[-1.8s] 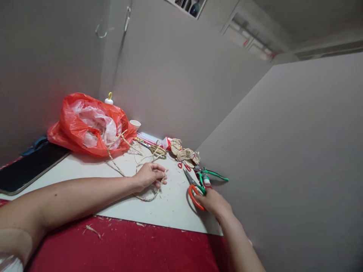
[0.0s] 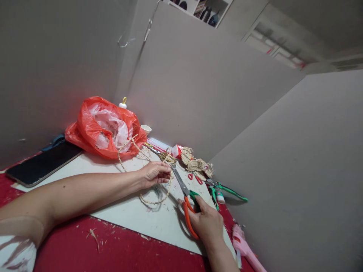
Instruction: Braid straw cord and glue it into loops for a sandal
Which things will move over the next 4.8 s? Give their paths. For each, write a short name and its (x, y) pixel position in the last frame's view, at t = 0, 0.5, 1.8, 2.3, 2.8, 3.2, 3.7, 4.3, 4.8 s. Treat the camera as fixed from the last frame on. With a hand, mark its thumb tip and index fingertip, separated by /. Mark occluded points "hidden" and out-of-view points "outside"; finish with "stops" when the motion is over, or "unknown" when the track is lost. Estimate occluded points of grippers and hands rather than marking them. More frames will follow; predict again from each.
orange and green handled scissors: (187, 196) (187, 196) (186, 198) (187, 195) (191, 194) (196, 195) (197, 200) (193, 200) (190, 199)
braided straw cord: (164, 198) (163, 198) (165, 197) (164, 192) (167, 191) (165, 181) (164, 174) stops
left hand: (171, 171)/(169, 168) (173, 171)/(170, 169) (173, 172)/(170, 170) (175, 170)/(170, 168) (178, 168)/(171, 166) (177, 165)/(177, 164) (176, 162)/(174, 160) (177, 166)/(175, 157) (177, 163)/(176, 155)
right hand: (181, 201)/(190, 198) (180, 202)/(190, 200) (182, 201)/(188, 204) (183, 201)/(189, 200) (185, 198)/(192, 199) (191, 199)/(193, 203) (193, 208)/(197, 216) (190, 208)/(195, 216) (188, 208)/(190, 212)

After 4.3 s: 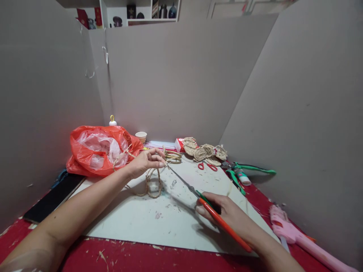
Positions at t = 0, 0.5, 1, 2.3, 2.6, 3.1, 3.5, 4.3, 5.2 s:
orange and green handled scissors: (199, 196) (197, 196) (199, 195) (197, 194) (197, 193) (196, 193) (195, 192) (195, 194) (209, 189)
braided straw cord: (158, 177) (158, 177) (159, 178) (160, 179) (160, 179) (160, 178) (160, 179) (160, 180) (163, 188)
right hand: (196, 206)/(207, 213) (197, 206)/(202, 210) (197, 205)/(204, 208) (196, 206)/(207, 211) (194, 203)/(208, 210) (196, 202)/(204, 206) (192, 202)/(200, 200) (192, 203)/(200, 207) (211, 192)/(221, 199)

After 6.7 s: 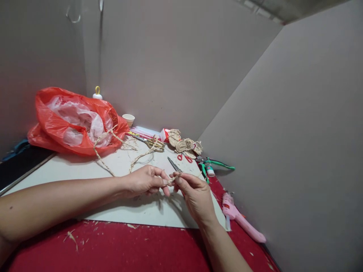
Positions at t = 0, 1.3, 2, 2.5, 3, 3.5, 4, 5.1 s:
braided straw cord: (171, 181) (167, 191) (170, 185) (169, 186) (172, 187) (171, 190) (171, 191) (171, 186)
left hand: (175, 182)/(170, 184) (169, 190)/(169, 191) (172, 186)/(168, 181) (170, 180)/(169, 183) (170, 185)/(168, 186) (171, 189)/(166, 191) (169, 194)/(165, 203) (172, 189)/(162, 193)
right hand: (177, 180)/(175, 174) (173, 192)/(166, 185) (172, 191)/(167, 181) (171, 191)/(169, 188) (173, 191)/(172, 188) (171, 192)/(169, 189) (172, 194)/(169, 191) (174, 192)/(172, 181)

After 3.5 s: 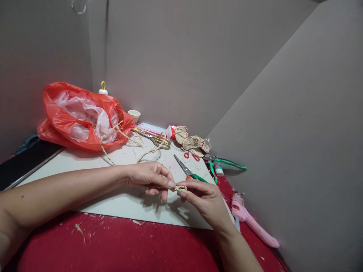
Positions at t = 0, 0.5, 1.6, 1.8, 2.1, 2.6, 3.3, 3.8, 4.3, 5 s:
braided straw cord: (178, 188) (178, 189) (178, 184) (177, 185) (175, 186) (174, 184) (177, 178) (174, 181) (175, 180) (174, 186)
left hand: (178, 187)/(172, 189) (176, 192)/(171, 202) (179, 187)/(168, 191) (178, 188)/(167, 192) (177, 190)/(169, 194) (171, 185)/(166, 191) (171, 178)/(164, 186) (171, 179)/(164, 188) (176, 176)/(167, 188) (178, 183)/(167, 191)
right hand: (178, 191)/(175, 187) (178, 192)/(175, 189) (180, 190)/(178, 179) (178, 190)/(174, 179) (177, 187)/(174, 188) (176, 187)/(172, 183) (179, 182)/(175, 178) (181, 180)/(176, 181) (178, 184)/(172, 177) (178, 187)/(175, 184)

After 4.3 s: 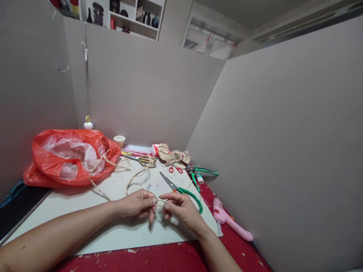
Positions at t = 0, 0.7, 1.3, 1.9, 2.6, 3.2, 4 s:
braided straw cord: (161, 202) (160, 208) (159, 210) (156, 215) (164, 207) (164, 206) (169, 199)
left hand: (160, 199)/(155, 211) (161, 205)/(155, 215) (161, 205)/(159, 218) (162, 209)/(158, 220) (161, 205)/(161, 216) (162, 205)/(161, 214) (164, 204)/(165, 205)
right hand: (163, 205)/(159, 199) (163, 208)/(161, 206) (163, 211)/(162, 210) (162, 210)/(164, 217) (164, 210)/(163, 208) (163, 210)/(159, 206) (168, 200)/(166, 204)

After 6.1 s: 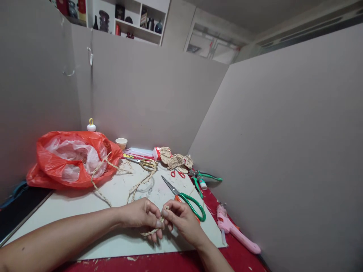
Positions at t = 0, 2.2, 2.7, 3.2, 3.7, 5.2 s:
braided straw cord: (159, 226) hidden hidden hidden (134, 208) (134, 208)
woven straw sandal with red and white trim: (176, 161) (164, 156) (178, 161) (182, 156) (147, 170) (152, 172)
right hand: (162, 211)/(164, 215) (167, 151)/(167, 147) (175, 151)/(175, 134) (180, 145)/(180, 132) (149, 165)/(145, 149) (156, 169)/(151, 152)

